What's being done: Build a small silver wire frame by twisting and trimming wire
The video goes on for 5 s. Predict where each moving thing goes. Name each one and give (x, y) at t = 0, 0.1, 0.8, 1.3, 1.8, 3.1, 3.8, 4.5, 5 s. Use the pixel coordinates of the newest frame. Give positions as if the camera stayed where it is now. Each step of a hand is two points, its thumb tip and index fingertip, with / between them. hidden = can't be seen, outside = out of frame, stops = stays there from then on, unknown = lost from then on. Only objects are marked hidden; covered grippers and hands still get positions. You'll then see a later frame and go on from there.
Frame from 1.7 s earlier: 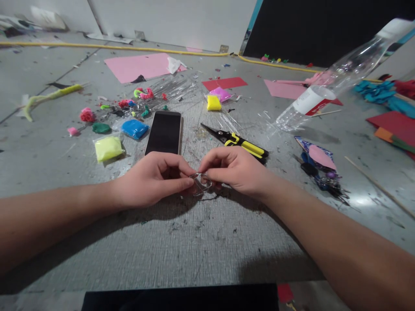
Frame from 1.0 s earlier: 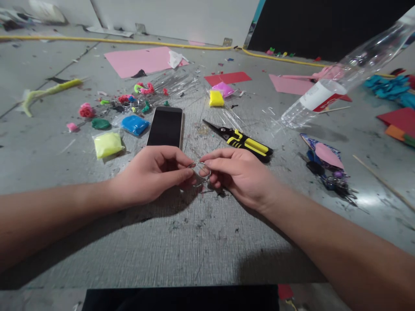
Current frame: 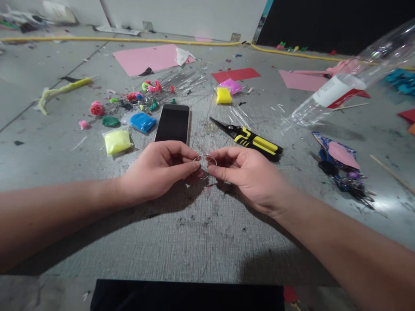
small silver wire frame: (205, 168) (205, 167) (203, 158) (204, 161) (206, 163) (204, 155) (200, 155) (198, 157) (204, 165)
left hand: (203, 164)/(201, 165) (204, 165)/(201, 165) (202, 161)/(196, 159) (201, 165)/(199, 167) (200, 167)/(206, 167) (195, 166)/(197, 172) (201, 168)/(206, 144) (196, 168)/(199, 169) (195, 166)/(204, 164)
right hand: (199, 173)/(207, 160) (199, 169)/(206, 159) (206, 159)/(212, 157) (211, 159)/(212, 167) (208, 163)/(213, 170) (198, 164)/(209, 167) (200, 165)/(203, 164) (211, 167)/(209, 170) (207, 176)/(203, 169)

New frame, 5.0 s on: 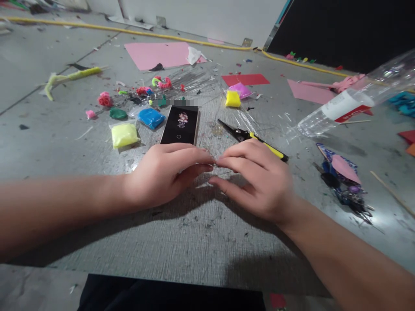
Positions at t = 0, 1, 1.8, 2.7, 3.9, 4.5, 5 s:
small silver wire frame: (213, 166) (215, 178) (213, 181) (208, 181) (210, 184) (208, 178) (208, 173)
left hand: (204, 167)/(213, 165) (206, 178)/(216, 185) (211, 176)/(209, 182) (213, 175)/(210, 182) (218, 185)/(211, 178) (219, 179)/(206, 171) (213, 172)/(205, 170)
right hand: (216, 177)/(213, 170) (218, 178)/(221, 186) (210, 169)/(218, 170) (213, 180)/(219, 174) (214, 182)/(219, 181) (217, 174)/(215, 179) (211, 183)/(210, 182)

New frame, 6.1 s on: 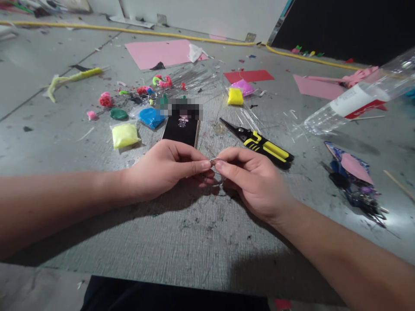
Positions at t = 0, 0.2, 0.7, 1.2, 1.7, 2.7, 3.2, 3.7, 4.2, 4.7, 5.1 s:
small silver wire frame: (213, 171) (215, 170) (212, 171) (212, 174) (211, 167) (219, 160) (219, 157) (218, 170) (216, 172) stops
left hand: (214, 166)/(216, 176) (213, 166)/(214, 174) (214, 170)/(212, 168) (212, 174)/(208, 173) (214, 171)/(215, 173) (212, 170)/(222, 167) (208, 170)/(216, 164) (210, 174)/(212, 179) (209, 174)/(208, 182) (207, 177)/(211, 182) (213, 172)/(213, 177)
right hand: (214, 163)/(216, 167) (214, 161)/(216, 165) (210, 166)/(214, 167) (208, 164)/(213, 169) (217, 164)/(217, 163) (227, 164)/(219, 170) (225, 169)/(217, 172) (220, 170)/(229, 152) (223, 169)/(220, 163) (217, 169)/(215, 170) (218, 164)/(216, 160)

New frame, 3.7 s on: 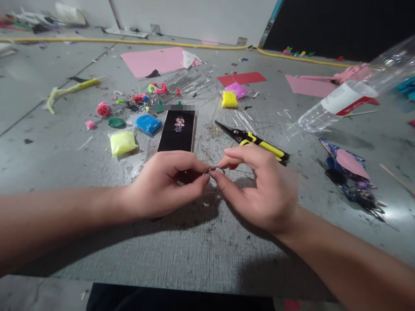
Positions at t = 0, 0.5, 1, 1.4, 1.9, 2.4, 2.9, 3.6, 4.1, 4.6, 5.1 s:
left hand: (206, 177)/(209, 181) (205, 177)/(205, 185) (204, 180)/(207, 185) (209, 175)/(210, 180) (209, 171)/(210, 172) (211, 172)/(210, 170) (211, 171)/(211, 174) (213, 173)/(217, 165) (209, 169)/(209, 161) (210, 171)/(209, 165) (212, 178)/(212, 172)
right hand: (216, 173)/(222, 155) (218, 171)/(214, 166) (213, 172)/(211, 173) (213, 167)/(211, 164) (222, 169)/(205, 165) (221, 163)/(213, 167) (219, 164)/(214, 162) (215, 161)/(223, 156) (225, 162)/(219, 166) (222, 166)/(215, 169) (222, 170)/(218, 175)

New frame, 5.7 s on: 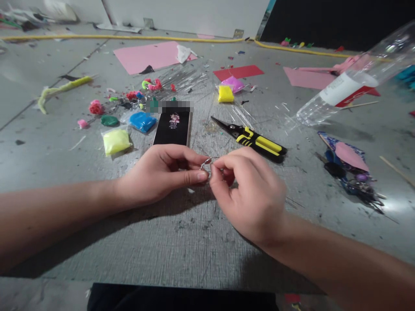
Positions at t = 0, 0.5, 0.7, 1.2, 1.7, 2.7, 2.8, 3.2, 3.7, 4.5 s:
small silver wire frame: (206, 169) (204, 174) (204, 173) (199, 170) (194, 167) (193, 165) (193, 161) (195, 156) (193, 155) (196, 162)
left hand: (209, 177)/(208, 170) (209, 187)/(203, 179) (209, 187)/(203, 180) (208, 183)/(202, 178) (207, 180)/(207, 171) (204, 183)/(204, 151) (203, 181)/(201, 143) (205, 179)/(204, 141) (207, 180)/(202, 143) (203, 180)/(203, 153)
right hand: (219, 167)/(215, 176) (210, 177)/(213, 181) (210, 178)/(213, 183) (210, 176)/(209, 173) (207, 175)/(207, 171) (207, 177)/(208, 175) (204, 176)/(208, 172) (204, 167)/(210, 168) stops

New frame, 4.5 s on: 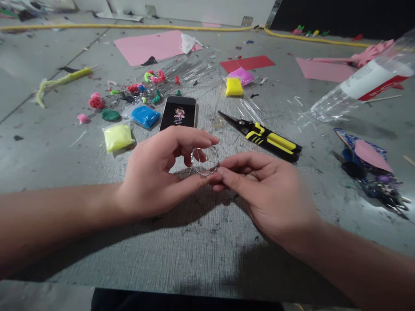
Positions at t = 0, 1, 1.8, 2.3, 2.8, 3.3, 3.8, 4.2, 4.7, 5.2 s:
small silver wire frame: (205, 161) (205, 157) (208, 168) (220, 170) (213, 169) (219, 172) (221, 175) (218, 169) (217, 172) (212, 167)
left hand: (213, 180)/(214, 151) (218, 172)/(222, 145) (217, 181)/(223, 159) (220, 161)/(212, 183) (214, 165)/(216, 171) (217, 174)/(221, 176) (221, 177)/(223, 179) (218, 168)/(221, 169) (217, 170)/(218, 170) (217, 168)/(215, 168)
right hand: (213, 168)/(221, 168) (214, 173)/(221, 168) (218, 175)/(225, 183) (221, 172)/(219, 172) (222, 166)/(217, 165) (224, 160)/(222, 170) (222, 155)/(224, 147) (228, 154)/(219, 150) (230, 156)/(219, 157) (227, 153)/(231, 144)

